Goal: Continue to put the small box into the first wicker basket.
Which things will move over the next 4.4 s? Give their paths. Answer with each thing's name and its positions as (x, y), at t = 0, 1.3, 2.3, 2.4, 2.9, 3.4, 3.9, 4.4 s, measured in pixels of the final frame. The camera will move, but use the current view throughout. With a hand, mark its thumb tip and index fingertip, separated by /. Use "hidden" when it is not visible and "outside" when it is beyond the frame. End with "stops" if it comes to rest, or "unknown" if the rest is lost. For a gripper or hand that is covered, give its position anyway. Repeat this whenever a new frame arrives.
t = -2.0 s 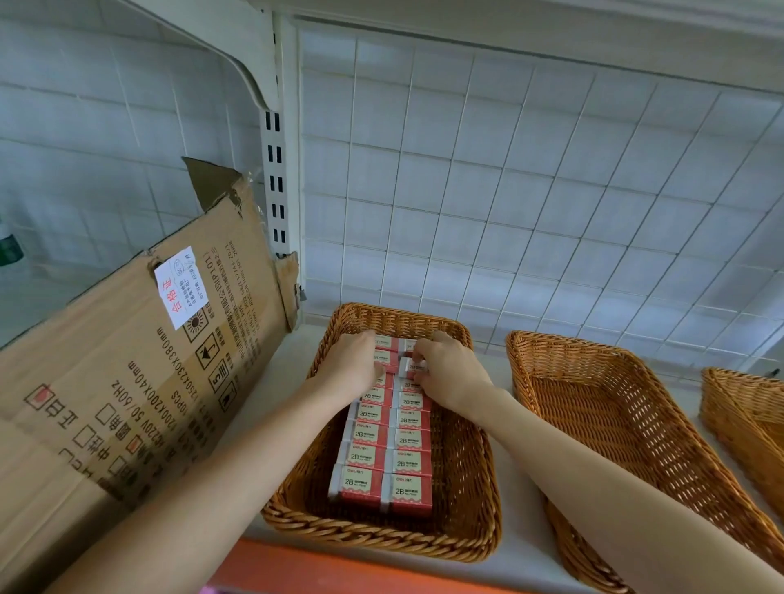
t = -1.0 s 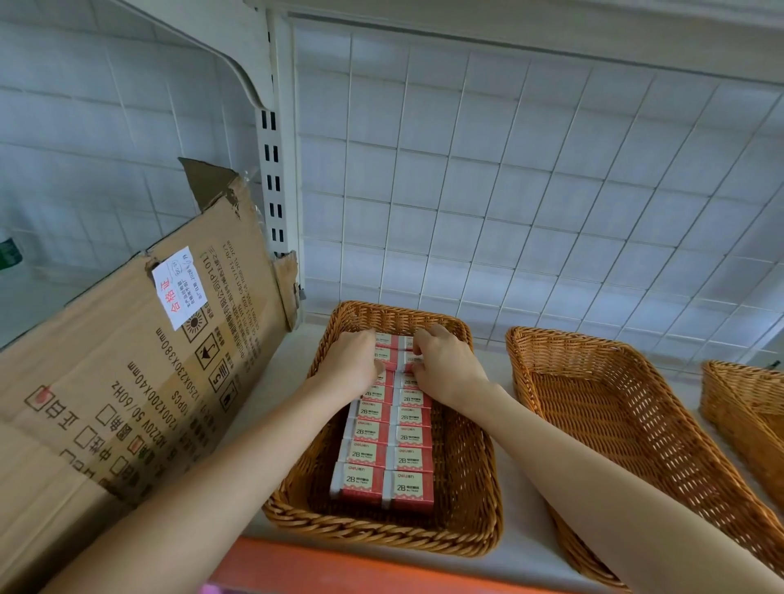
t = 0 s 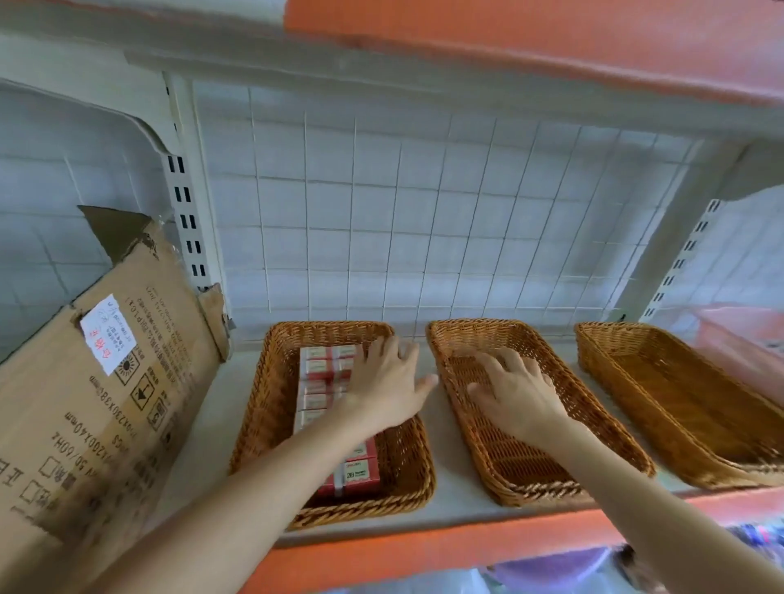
left hand: (436, 370)/(415, 334) outside outside outside outside outside outside outside
right hand: (467, 378)/(473, 344) outside outside outside outside outside outside outside

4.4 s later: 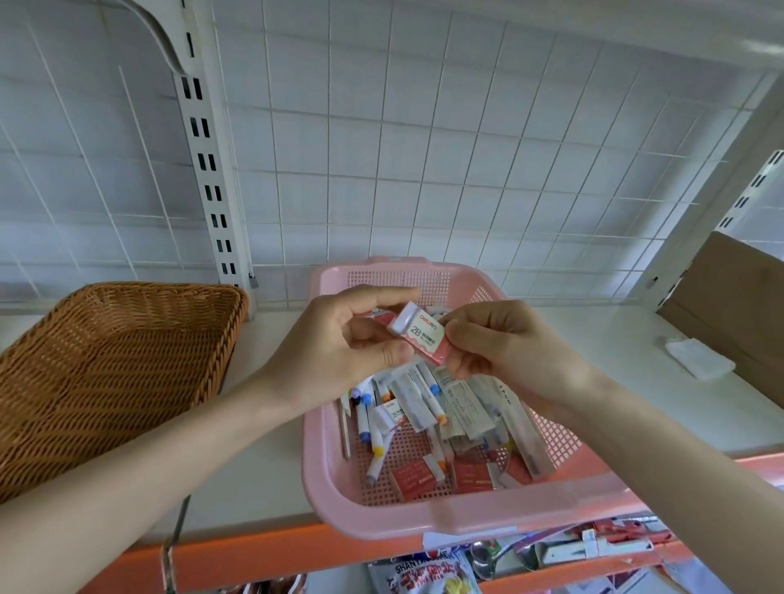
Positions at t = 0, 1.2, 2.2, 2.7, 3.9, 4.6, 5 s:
small red and white eraser box: (421, 332) (490, 392) (269, 417) hidden outside outside outside
small red and white eraser box: (390, 414) (410, 415) (129, 471) hidden outside outside outside
left hand: (413, 357)/(424, 294) (414, 428)/(385, 404) (119, 511)/(127, 460) unknown
right hand: (441, 328)/(434, 353) (485, 403)/(482, 384) (273, 435)/(269, 404) unknown

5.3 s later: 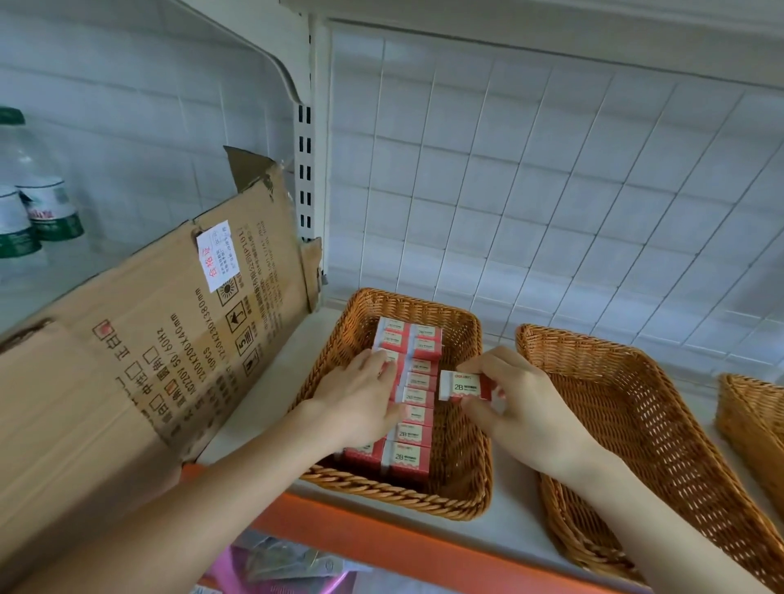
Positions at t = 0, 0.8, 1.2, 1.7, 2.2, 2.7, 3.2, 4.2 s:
small red and white eraser box: (463, 386) (445, 379) (421, 365) (419, 363) stops
left hand: (406, 400)/(396, 350) (405, 396)/(396, 351) (386, 366)/(380, 364) (382, 352)/(377, 366) (379, 348)/(375, 365) (380, 350)/(376, 366) (406, 353)/(412, 350) (403, 351)/(417, 344)
right hand: (461, 393)/(448, 368) (439, 377)/(434, 357) (421, 372)/(426, 370) (421, 362)/(427, 355) (420, 360)/(424, 352) (421, 360)/(427, 352) (415, 355)/(406, 350) (413, 363)/(400, 351)

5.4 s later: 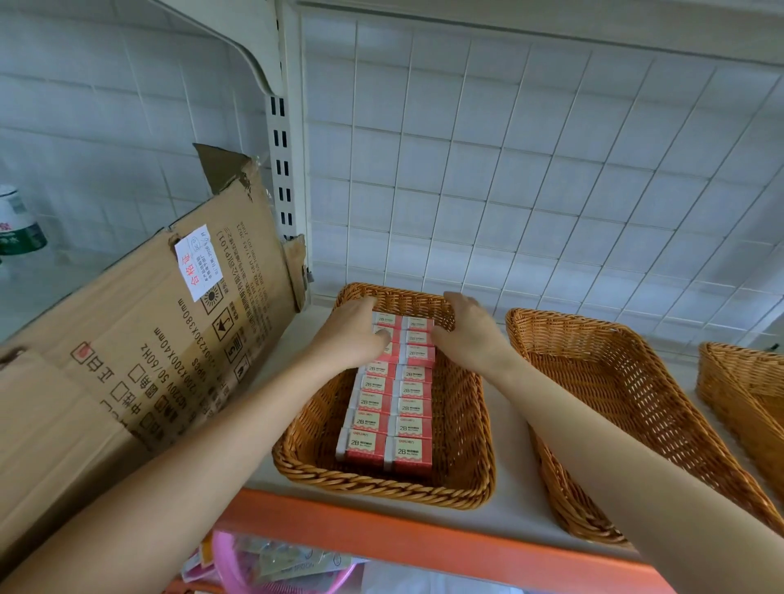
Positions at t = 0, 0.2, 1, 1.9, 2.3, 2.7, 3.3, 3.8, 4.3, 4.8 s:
left hand: (388, 329)/(386, 318) (419, 333)/(410, 305) outside outside outside outside outside outside outside outside
right hand: (434, 328)/(435, 307) (470, 337)/(474, 304) outside outside outside outside outside outside outside outside

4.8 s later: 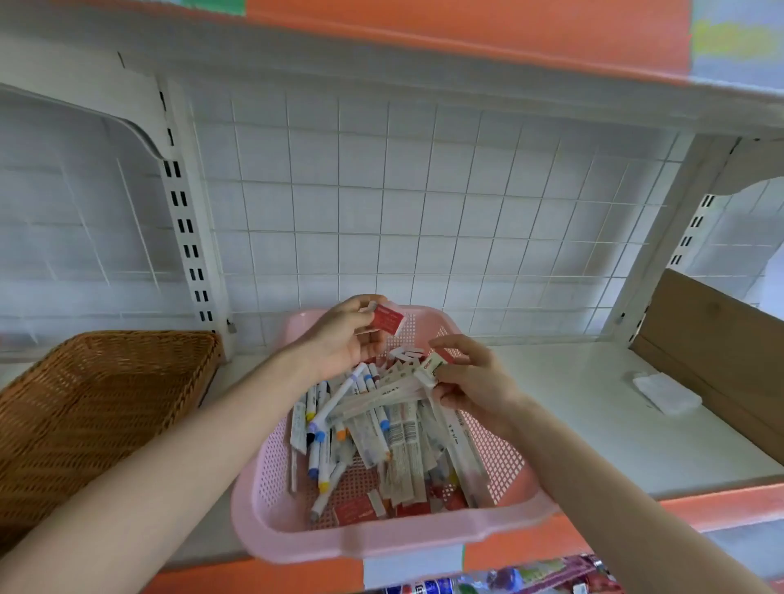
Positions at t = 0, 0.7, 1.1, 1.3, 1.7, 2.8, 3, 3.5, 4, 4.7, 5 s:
small red and white eraser box: (430, 366) (361, 363) (81, 437) outside outside outside outside outside outside outside outside
small red and white eraser box: (386, 318) (298, 365) outside outside outside outside outside outside outside outside outside
left hand: (378, 316)/(392, 303) (310, 382)/(310, 339) outside outside outside outside outside outside outside outside outside
right hand: (434, 379)/(422, 350) (358, 372)/(351, 348) (64, 460)/(46, 449) outside outside outside outside outside outside outside outside

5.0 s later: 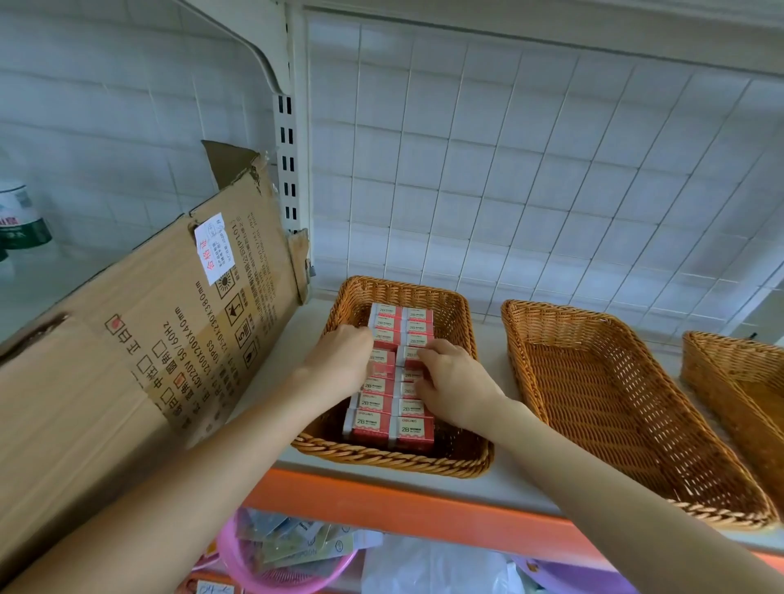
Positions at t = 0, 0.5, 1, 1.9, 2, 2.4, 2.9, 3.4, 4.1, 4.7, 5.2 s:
left hand: (366, 356)/(369, 359) (360, 353)/(369, 367) (368, 351)/(373, 363) (377, 347)/(377, 346) (388, 344)/(383, 334) (487, 375)/(464, 352) outside/(720, 440) outside outside outside outside
right hand: (415, 375)/(413, 361) (409, 361)/(413, 351) (418, 355)/(422, 356) (427, 350)/(423, 355) (436, 342)/(434, 342) (521, 381)/(532, 355) outside outside outside outside outside

